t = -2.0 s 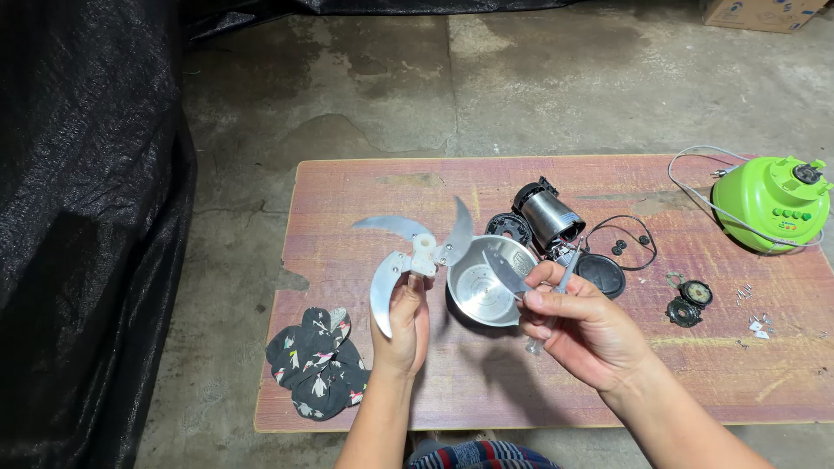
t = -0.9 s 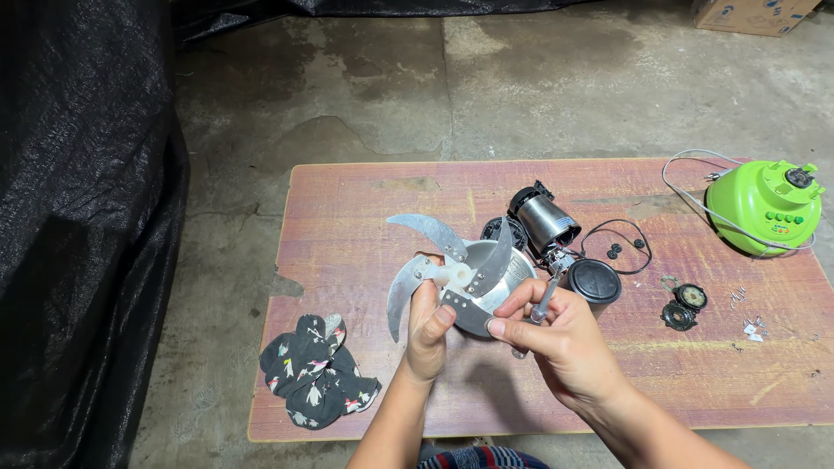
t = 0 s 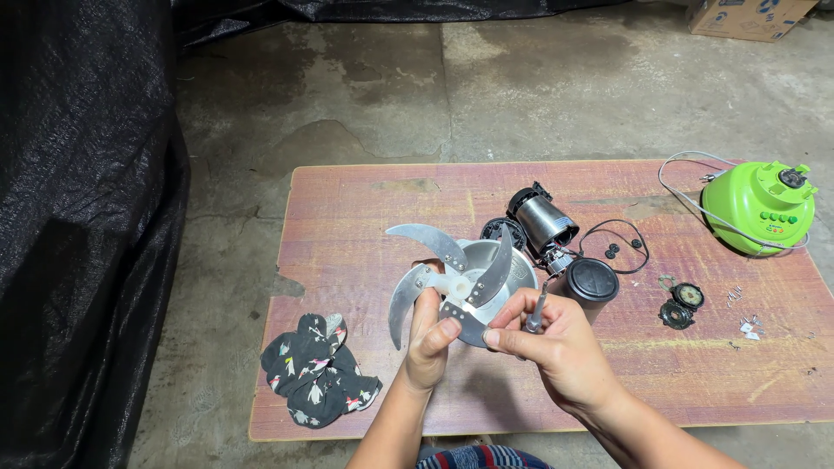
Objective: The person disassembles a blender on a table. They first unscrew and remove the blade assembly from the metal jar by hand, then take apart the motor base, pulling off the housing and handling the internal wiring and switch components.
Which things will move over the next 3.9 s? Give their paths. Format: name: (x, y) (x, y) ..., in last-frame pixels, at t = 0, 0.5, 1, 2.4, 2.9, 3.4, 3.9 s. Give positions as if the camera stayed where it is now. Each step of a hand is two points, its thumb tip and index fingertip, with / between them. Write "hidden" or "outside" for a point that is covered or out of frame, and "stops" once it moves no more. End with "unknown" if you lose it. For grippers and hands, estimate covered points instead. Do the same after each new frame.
curved blade assembly with white plastic shaft: (457, 285) (455, 283) (456, 282) (459, 287) (464, 286) (469, 255) (470, 259)
single curved steel blade: (467, 326) (465, 328) (464, 328) (483, 346) (484, 335) (452, 280) (444, 278)
thin clear-handled screwdriver: (537, 315) (527, 314) (517, 319) (494, 275) (512, 264) (515, 269) (507, 276)
left hand: (451, 326)/(453, 260) (450, 321)/(456, 273) (446, 313)/(454, 268) (470, 321)/(474, 290) (451, 307)/(471, 282) (449, 332)/(429, 284) (471, 286)/(466, 271)
right hand: (492, 340)/(498, 332) (489, 336)/(475, 312) (483, 339)/(467, 312) (474, 311)/(470, 305) (483, 295)/(482, 294) (483, 259)/(485, 264) (480, 268)/(483, 271)

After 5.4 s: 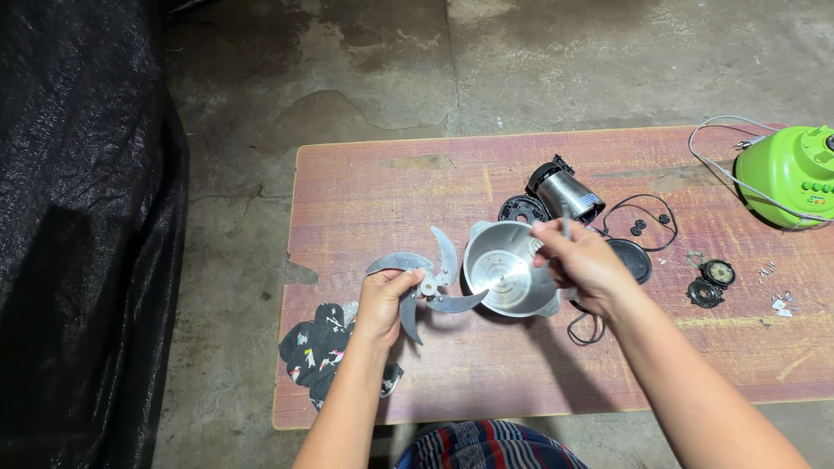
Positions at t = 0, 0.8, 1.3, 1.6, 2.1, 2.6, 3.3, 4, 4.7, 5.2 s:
curved blade assembly with white plastic shaft: (431, 285) (440, 259) (442, 259) (451, 261) (480, 251) (485, 250) (518, 244) (528, 242) (522, 238) (517, 240)
single curved steel blade: (397, 262) (413, 236) (412, 240) (421, 241) (446, 229) (446, 230) (487, 234) (493, 229) (487, 226) (480, 225)
thin clear-handled screwdriver: (567, 241) hidden hidden (498, 247) (562, 210) (525, 224) (553, 231) (568, 226) (567, 221) (556, 216)
left hand: (419, 272)/(424, 275) (433, 246)/(437, 247) (431, 248)/(436, 249) (442, 250)/(445, 250) (475, 240)/(473, 236) (481, 238)/(476, 238) (517, 240)/(512, 232) (525, 237)/(519, 228) (518, 232)/(516, 227) (508, 232)/(509, 229)
right hand: (536, 232)/(536, 239) (503, 250)/(499, 246) (494, 258)/(493, 246) (496, 256)/(499, 244) (531, 231)/(530, 226) (490, 244)/(493, 240) (525, 243)/(530, 241) (531, 237)/(535, 235) (528, 233)/(535, 231) (524, 227)/(537, 215)

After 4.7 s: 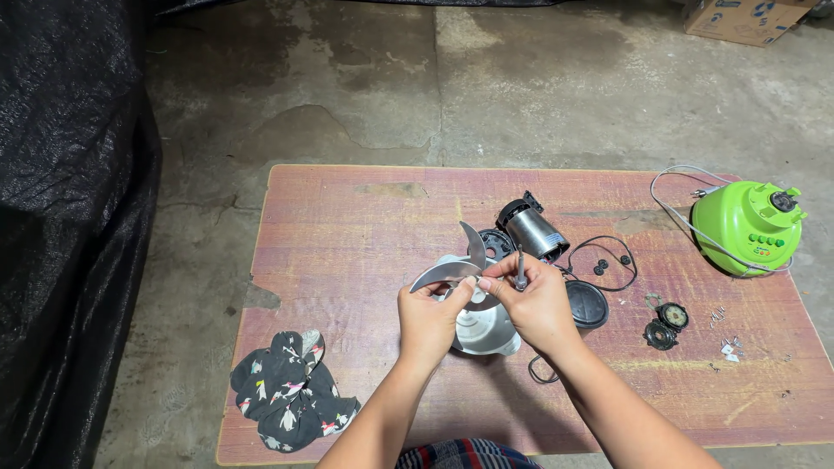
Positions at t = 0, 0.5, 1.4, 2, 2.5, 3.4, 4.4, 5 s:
curved blade assembly with white plastic shaft: (476, 287) (471, 289) (448, 286) (432, 270) (441, 277) (438, 274) (432, 270) (429, 269)
single curved steel blade: (443, 272) (435, 271) (415, 266) (416, 269) (415, 266) (418, 262) (429, 267) (431, 269)
thin clear-handled screwdriver: (520, 272) (509, 268) (476, 286) (477, 283) (479, 284) (487, 291) (492, 298) (490, 300)
left hand: (471, 282)/(471, 275) (462, 280)/(465, 277) (443, 275)/(445, 271) (438, 277)/(436, 271) (437, 274)/(441, 269) (440, 273)/(444, 268) (444, 280)/(441, 273) (444, 283)/(442, 273)
right hand: (483, 281)/(489, 280) (478, 277)/(492, 265) (496, 310)/(485, 284) (500, 311)/(482, 281) (499, 307)/(487, 283) (488, 303)/(499, 295) (486, 313)/(490, 297) (497, 296)/(493, 297)

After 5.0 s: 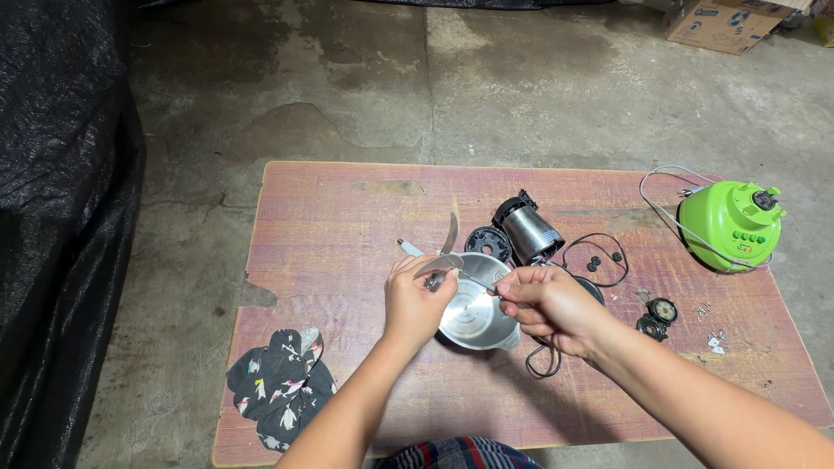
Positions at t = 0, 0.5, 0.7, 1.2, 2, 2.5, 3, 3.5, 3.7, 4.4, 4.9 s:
right hand: (504, 289)/(500, 290) (513, 321)/(498, 286) (494, 296)/(492, 297) (496, 299)/(496, 280) (504, 283)/(501, 290) (512, 317)/(498, 282) (501, 292)/(493, 296) (490, 301)/(488, 287) (496, 291)/(494, 290) (493, 290)/(487, 292) (485, 293)/(483, 279)

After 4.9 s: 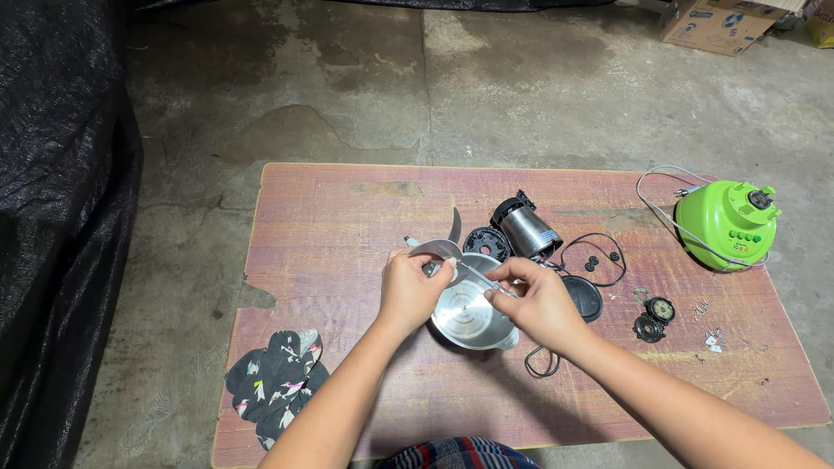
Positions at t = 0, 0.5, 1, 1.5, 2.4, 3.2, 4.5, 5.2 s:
curved blade assembly with white plastic shaft: (439, 255) (437, 250) (434, 243) (438, 244) (435, 236) (435, 230) (431, 217) (444, 276)
single curved steel blade: (437, 248) (440, 250) (440, 244) (443, 249) (441, 244) (445, 240) (441, 236) (414, 258)
thin clear-handled screwdriver: (498, 287) (504, 292) (492, 271) (508, 291) (509, 283) (496, 265) (499, 269) hidden
left hand: (453, 264)/(448, 259) (453, 264)/(454, 255) (455, 258)/(454, 248) (459, 262)/(459, 254) (457, 254)/(455, 246) (459, 253)/(458, 242) (454, 242)/(454, 229) (434, 269)/(438, 269)
right hand: (484, 293)/(483, 279) (503, 278)/(494, 283) (498, 293)/(497, 272) (510, 280)/(509, 283) (507, 267)/(493, 275) (499, 274)/(496, 281) (506, 256)/(487, 263) (487, 285)/(484, 283)

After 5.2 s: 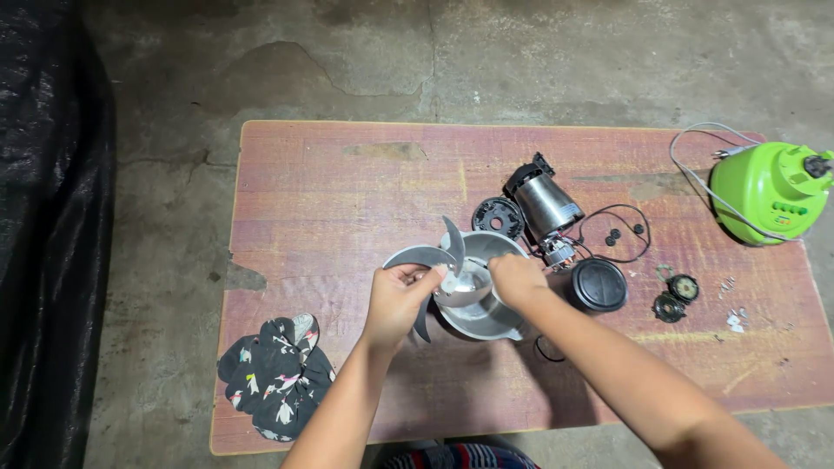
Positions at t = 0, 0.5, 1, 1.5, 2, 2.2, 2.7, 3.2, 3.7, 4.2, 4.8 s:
curved blade assembly with white plastic shaft: (455, 278) (438, 280) (419, 255) (488, 278) (491, 279) (490, 282) (482, 288) (479, 283) (480, 282) (498, 291) (502, 285)
thin clear-handled screwdriver: hidden hidden (512, 249) (518, 241) (517, 252) (514, 261) (498, 279) (501, 278) (489, 289) (588, 259) (626, 280)
left hand: (443, 270)/(447, 268) (431, 277)/(437, 271) (447, 291)/(448, 272) (486, 321)/(493, 308) (468, 313)/(495, 301) (428, 302)/(441, 283) (414, 315)/(422, 299) (421, 311)/(429, 298) (432, 304)/(440, 292) (490, 305)/(494, 285) (502, 280)/(498, 266)
right hand: (500, 273)/(497, 269) (487, 273)/(485, 268) (500, 269)/(505, 265) (506, 262)/(510, 252) (519, 267)/(514, 251) (513, 277)/(507, 259) (501, 294)/(495, 280) (503, 291)/(499, 284) (498, 303)/(488, 289) (560, 270)/(567, 264) (598, 276)/(601, 268)

